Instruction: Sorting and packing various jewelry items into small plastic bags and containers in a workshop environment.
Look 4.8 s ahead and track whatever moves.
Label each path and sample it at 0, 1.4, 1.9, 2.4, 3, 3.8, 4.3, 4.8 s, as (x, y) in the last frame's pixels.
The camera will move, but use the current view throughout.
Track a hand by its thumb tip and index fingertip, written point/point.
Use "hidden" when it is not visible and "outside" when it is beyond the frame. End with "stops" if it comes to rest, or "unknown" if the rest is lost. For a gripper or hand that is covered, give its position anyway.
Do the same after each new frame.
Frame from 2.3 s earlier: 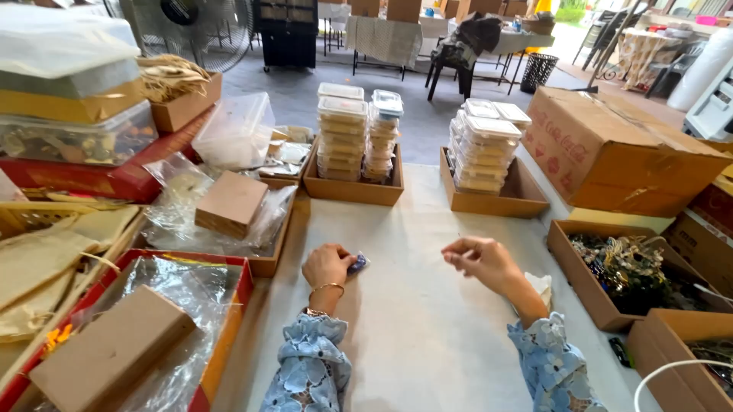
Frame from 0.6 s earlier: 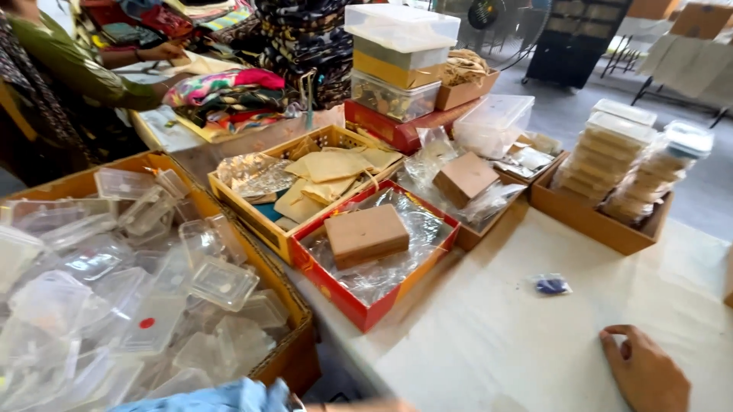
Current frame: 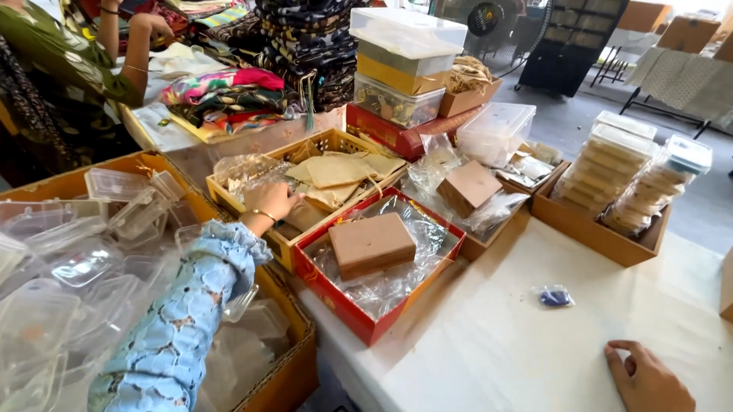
small cream drawstring pouch: hidden hidden hidden hidden (279, 170) (532, 258) (618, 315) (601, 325)
larger cream cloth pouch: (302, 214) (323, 161) (297, 222) stops
left hand: (305, 200)/(287, 202) (300, 135)/(279, 125) (282, 197)/(278, 194) (276, 206)/(284, 194) (274, 156)/(269, 151) (535, 217)/(523, 212) (617, 283)/(597, 276) (588, 287)/(579, 282)
right hand: (610, 352)/(617, 348) (608, 357)/(616, 352) (609, 357)/(615, 351) (611, 360)/(620, 354) (610, 361)/(618, 356) (602, 305)/(584, 296) (646, 325)/(645, 304) (631, 341)/(626, 328)

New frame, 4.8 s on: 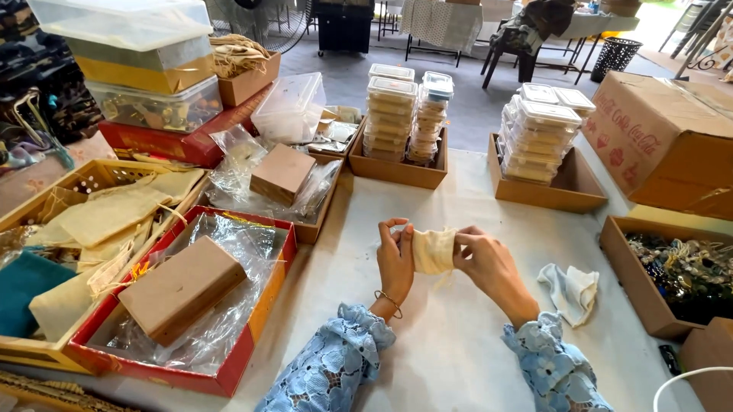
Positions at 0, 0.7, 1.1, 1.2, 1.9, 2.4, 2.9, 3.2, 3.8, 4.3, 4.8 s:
small plastic bag of blue beads: (383, 242) (383, 242) (383, 242) (383, 242) (383, 242) (383, 242) (383, 242) (383, 242) (406, 239) stops
small cream drawstring pouch: (433, 251) (439, 253) (434, 255) (434, 264) (439, 281) (448, 281) (457, 279) (463, 280) (454, 278) stops
small empty clear plastic bag: hidden hidden (491, 214) (506, 203) (442, 213) (200, 342) hidden hidden hidden hidden hidden
left hand: (410, 226)/(404, 223) (417, 235)/(412, 230) (416, 237)/(411, 232) (417, 239)/(413, 234) (447, 267)/(448, 265) (454, 270)/(453, 267) (458, 271)/(458, 269) (458, 271)/(458, 268) (411, 244)/(406, 231) (410, 244)/(401, 227) (412, 247)/(401, 224)
right hand: (453, 256)/(448, 246) (474, 243)/(473, 244) (501, 217)/(506, 221) (517, 208)/(525, 212) (443, 226)/(448, 206) (215, 351)/(208, 348) (238, 367)/(217, 351) (238, 364)/(211, 346) (234, 367)/(224, 364) (230, 377)/(225, 367) (228, 367)/(206, 352)

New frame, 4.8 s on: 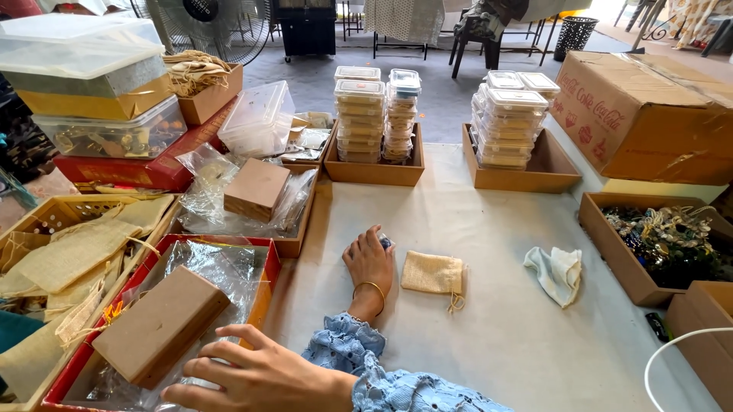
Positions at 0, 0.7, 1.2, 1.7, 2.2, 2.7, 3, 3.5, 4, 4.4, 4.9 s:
small plastic bag of blue beads: (384, 241) (417, 256) (443, 263) (445, 263) (466, 252) (453, 261) (448, 267) hidden hidden hidden hidden
left hand: (392, 248)/(378, 226) (424, 254)/(412, 229) (434, 262)/(421, 233) (434, 261)/(426, 234) (444, 284)/(423, 237) (440, 279)/(422, 236) (446, 289)/(432, 243) stops
right hand: (203, 407)/(175, 395) (464, 249)/(462, 244) (455, 256)/(455, 258) (455, 255)/(455, 257) (479, 244)/(480, 246) (465, 254)/(466, 253) (455, 258)/(454, 256) (448, 265)/(452, 258) (446, 264)/(447, 263) (448, 266)/(445, 263) (468, 247)/(450, 255)

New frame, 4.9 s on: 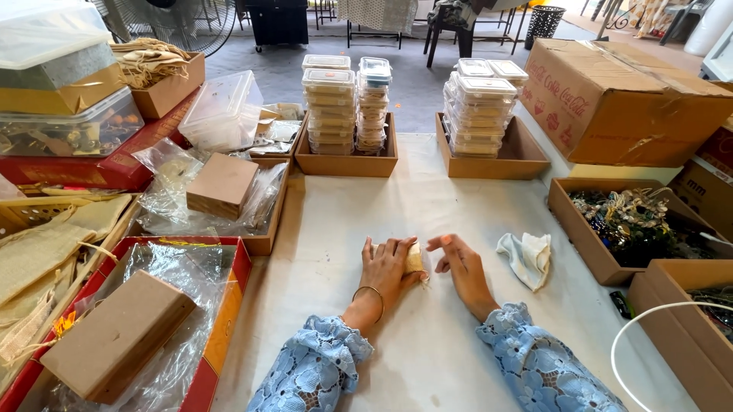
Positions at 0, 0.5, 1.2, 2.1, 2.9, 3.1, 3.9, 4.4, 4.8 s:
small cream drawstring pouch: (412, 259) (387, 235) (430, 249) (420, 255) (420, 264) (423, 264) (422, 262) stops
left hand: (424, 275)/(412, 236) (405, 240)/(376, 217) (420, 248)/(405, 231) (421, 250)/(412, 245) (413, 254)/(411, 249) (399, 258)/(420, 246) (421, 257)/(409, 234) stops
right hand: (447, 238)/(430, 245) (437, 250)/(433, 248) (448, 243)/(438, 234) (437, 241)/(430, 243) (435, 255)/(427, 245) (439, 253)/(431, 245) (447, 246)/(433, 240) (436, 253)/(426, 240) (431, 251)/(425, 240)

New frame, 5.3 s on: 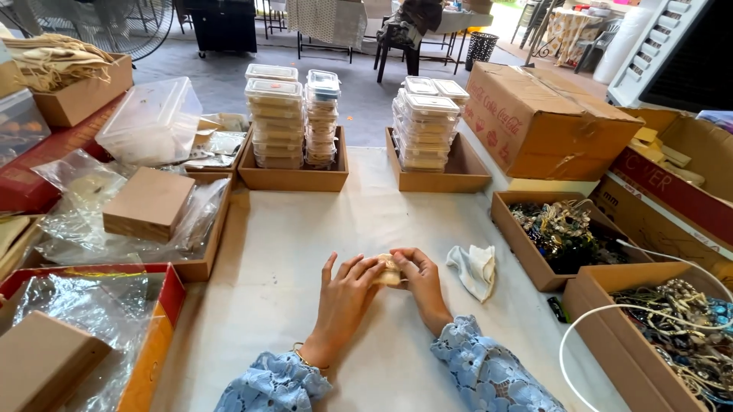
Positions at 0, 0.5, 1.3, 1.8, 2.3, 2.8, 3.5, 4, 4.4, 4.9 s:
small cream drawstring pouch: (387, 272) (320, 241) (319, 253) (323, 253) (316, 254) (308, 256) stops
white wiping cloth: (473, 270) (473, 270) (473, 270) (476, 259) (440, 232) (415, 247) (406, 243) (401, 251) (382, 267) (379, 281)
left hand: (380, 284)/(383, 262) (311, 238)/(300, 225) (325, 249)/(322, 239) (326, 256)/(331, 244) (334, 258)/(338, 247) (364, 273)/(369, 257) (371, 274)/(371, 249) (383, 274)/(381, 258) (381, 278)/(379, 264) (380, 289)/(376, 269)
right hand: (399, 255)/(392, 254) (408, 247)/(389, 251) (388, 263)/(389, 253) (449, 265)/(457, 254) (429, 245)/(435, 237) (412, 259)/(416, 241) (406, 255)/(406, 244) (410, 250)/(415, 242) (374, 264)/(384, 220) (389, 188)/(357, 215)

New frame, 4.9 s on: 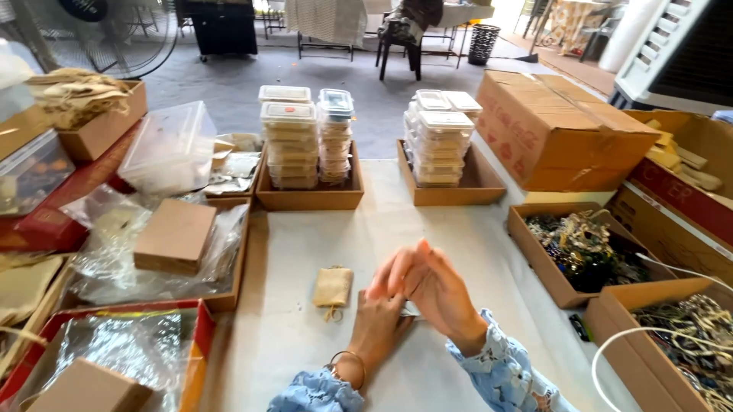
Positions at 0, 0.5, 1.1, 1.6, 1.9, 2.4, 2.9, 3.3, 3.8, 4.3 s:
white wiping cloth: (410, 311) (427, 301) (430, 302) (433, 303) stops
tangled bunch of dark and gold jewelry: (573, 248) (573, 248) (573, 248) (571, 233) (571, 237) (572, 235) (571, 237) (571, 234) (576, 239) (577, 240)
right hand: (427, 241)/(397, 267) (312, 407)/outside (559, 229)/(548, 219) (583, 261)/(566, 258) (599, 246)/(584, 232) (600, 276)/(595, 270) (595, 277)/(593, 264) (587, 258)/(590, 251) (613, 226)/(614, 217) (605, 225)/(603, 216)

